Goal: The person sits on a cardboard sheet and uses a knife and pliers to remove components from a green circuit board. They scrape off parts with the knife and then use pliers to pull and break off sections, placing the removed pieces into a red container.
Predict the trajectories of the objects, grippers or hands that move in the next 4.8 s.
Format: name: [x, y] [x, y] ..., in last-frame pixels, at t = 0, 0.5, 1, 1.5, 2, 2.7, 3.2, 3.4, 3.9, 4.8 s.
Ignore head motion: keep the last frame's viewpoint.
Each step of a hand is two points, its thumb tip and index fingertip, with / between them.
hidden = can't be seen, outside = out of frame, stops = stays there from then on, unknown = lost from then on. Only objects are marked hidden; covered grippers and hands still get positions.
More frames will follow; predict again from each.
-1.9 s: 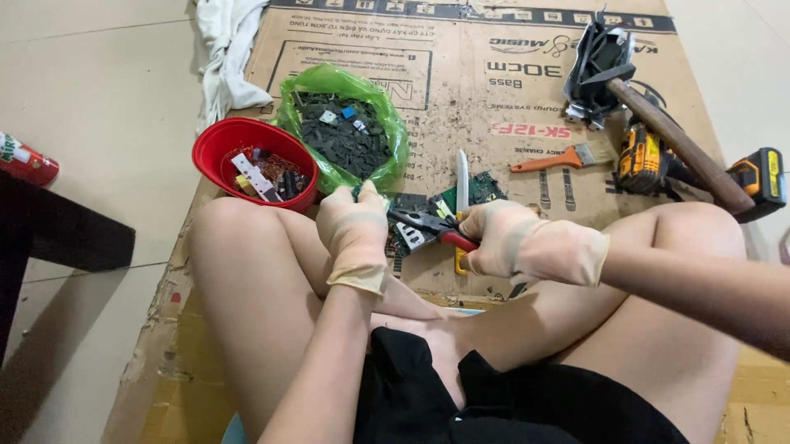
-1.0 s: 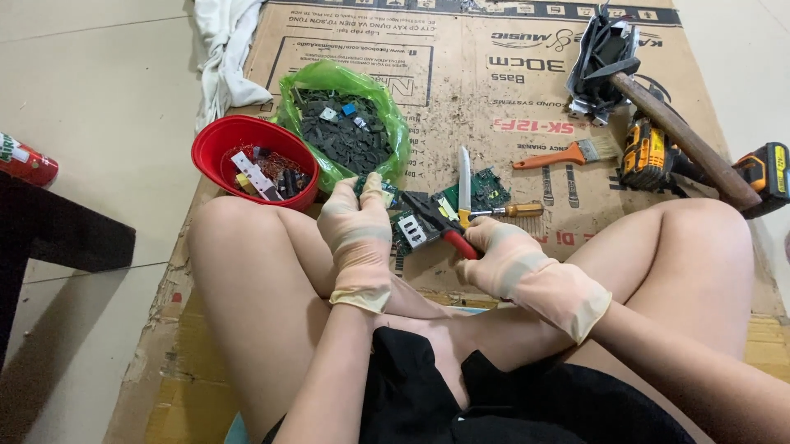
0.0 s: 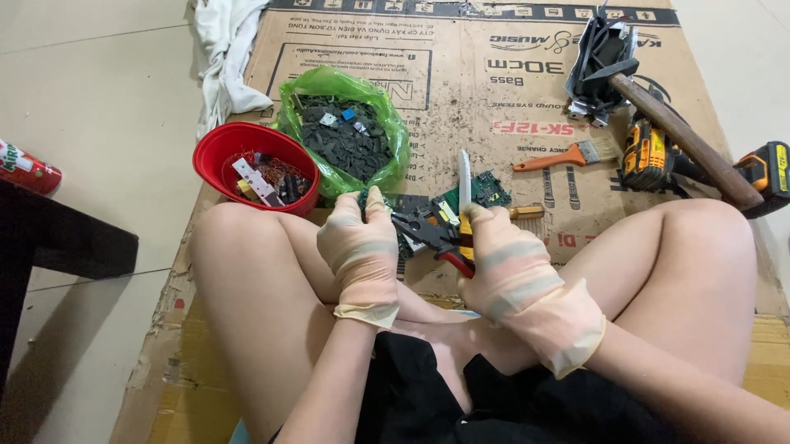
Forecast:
red and black pliers: [447, 250] [449, 263] [449, 280] [462, 268] [456, 271] [441, 270] [427, 263] [425, 264] [431, 259] [432, 255]
small green circuit board with yellow transformer: [375, 201] [373, 194] [407, 225] [383, 175] [394, 183] [385, 194] [378, 186] [380, 184] [388, 175] [389, 168]
left hand: [372, 191]/[366, 199] [376, 187]/[372, 190] [416, 208]/[416, 201] [378, 167]/[386, 157] [372, 177]/[387, 167] [361, 194]/[363, 186] [357, 187]/[371, 176] [357, 181]/[372, 175] [365, 162]/[364, 159] [385, 145]/[389, 148]
right hand: [464, 275]/[469, 225] [474, 285]/[472, 302] [451, 299]/[439, 287] [466, 303]/[439, 283] [482, 297]/[396, 288] [471, 291]/[397, 294] [460, 288]/[394, 302] [459, 283]/[391, 293] [447, 275]/[407, 260] [447, 275]/[410, 252]

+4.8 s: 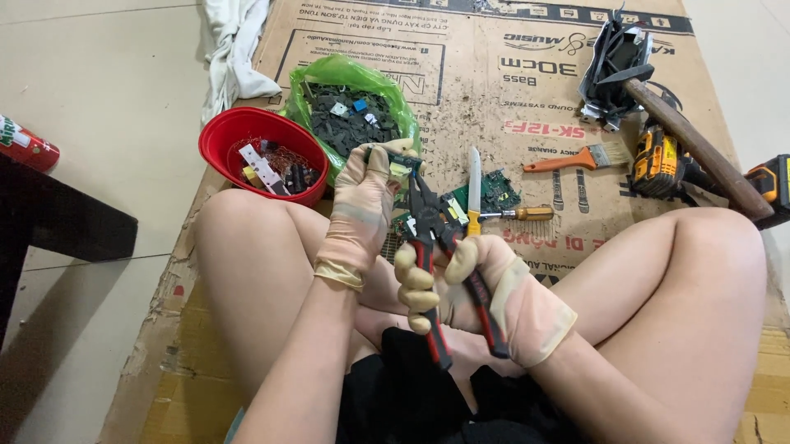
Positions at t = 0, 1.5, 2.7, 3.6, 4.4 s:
red and black pliers: [438, 253] [433, 180] [423, 241] [428, 241] [449, 179]
small green circuit board with yellow transformer: [397, 163] [332, 174] [368, 160] [385, 156] [384, 188]
left hand: [394, 140]/[398, 143] [310, 166]/[308, 180] [346, 133]/[356, 143] [374, 136]/[378, 141] [376, 183]/[385, 190]
right hand: [453, 273]/[417, 249] [451, 210]/[441, 200] [437, 258]/[420, 254] [427, 257]/[416, 268] [474, 189]/[470, 172]

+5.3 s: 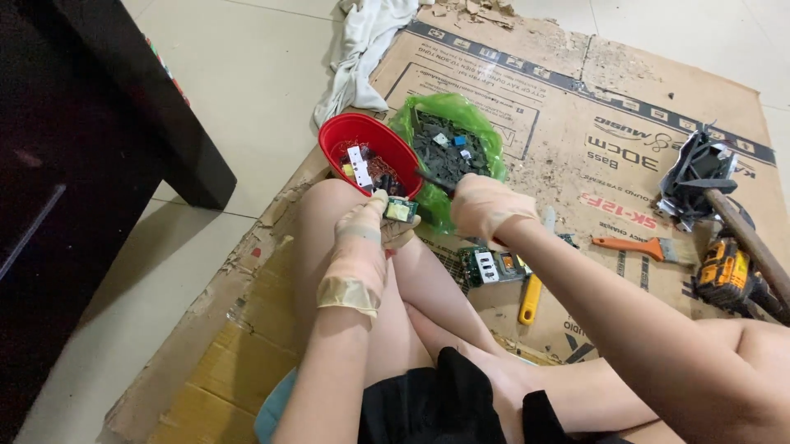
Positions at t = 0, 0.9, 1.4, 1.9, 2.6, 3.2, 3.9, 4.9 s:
red and black pliers: [444, 187] [637, 256] stops
small green circuit board with yellow transformer: [399, 210] [539, 255] [571, 270] [578, 263] [565, 255] [525, 252] [522, 289] [535, 283]
left hand: [377, 194]/[383, 207] [533, 232]/[527, 249] [571, 243]/[562, 253] [597, 273]/[578, 261] [554, 254]/[560, 260] [518, 240]/[530, 255] [522, 285]/[512, 294] [536, 293]/[520, 297]
right hand: [471, 209]/[478, 226] [540, 277]/[549, 258] [584, 270]/[579, 272] [581, 274]/[583, 268] [591, 281]/[592, 269] [613, 289]/[596, 278] [547, 288]/[548, 275] [550, 289]/[549, 271]

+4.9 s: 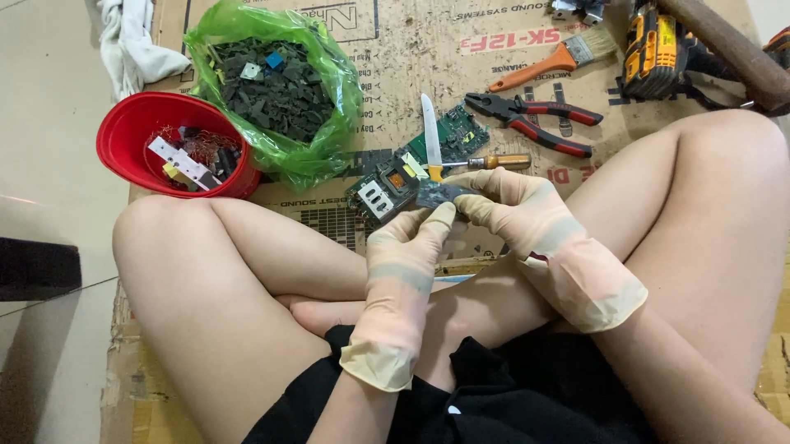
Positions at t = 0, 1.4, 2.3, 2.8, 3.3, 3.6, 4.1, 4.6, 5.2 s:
small green circuit board with yellow transformer: [442, 195] [332, 117] [341, 108] [334, 105] [337, 106] [341, 110] [343, 107] [332, 107] [313, 108]
knife with yellow handle: [433, 158] [445, 105] [332, 130] [326, 121] [323, 120] [332, 125] [329, 124] [305, 117] [278, 102]
left hand: [451, 202]/[442, 210] [328, 112]/[343, 102] [321, 122]/[334, 102] [311, 119]/[336, 106] [316, 124]/[337, 115] [323, 124]/[347, 118] [333, 123]/[344, 118] [319, 119]/[329, 113] [293, 109]/[311, 103]
right hand: [448, 201]/[445, 178] [454, 109]/[441, 139] [350, 145]/[346, 80] [338, 134]/[327, 77] [339, 134]/[318, 83] [343, 138]/[328, 85] [338, 136]/[326, 89] [322, 131]/[292, 90] [291, 103]/[282, 100]

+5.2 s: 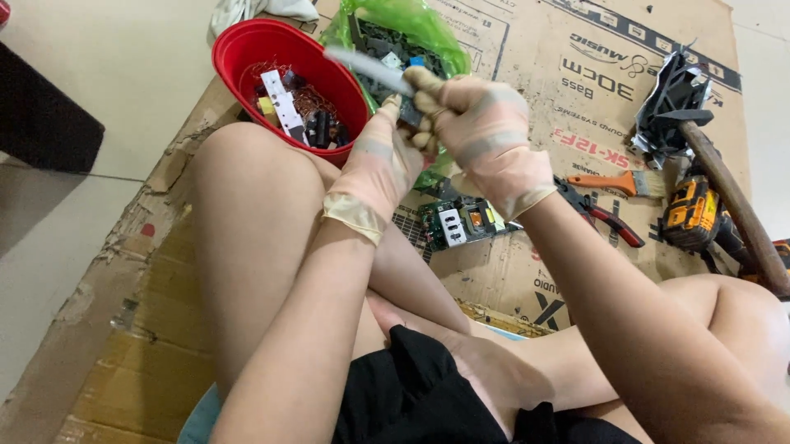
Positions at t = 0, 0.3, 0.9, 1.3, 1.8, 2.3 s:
small green circuit board with yellow transformer: [411, 105] [415, 96] [413, 82] [412, 81] [409, 72] [401, 79]
knife with yellow handle: [401, 84] [445, 72] [445, 76] [412, 91] [400, 87] [388, 92]
left hand: [392, 94]/[412, 99] [388, 89]/[419, 95] [380, 79]/[403, 90] [376, 85]/[404, 100] [377, 86]/[400, 103] [372, 93]/[390, 99]
right hand: [423, 94]/[417, 87] [455, 81]/[450, 78] [457, 86]/[451, 80] [428, 102]/[431, 60] [417, 108]/[427, 46] [409, 110]/[416, 54]

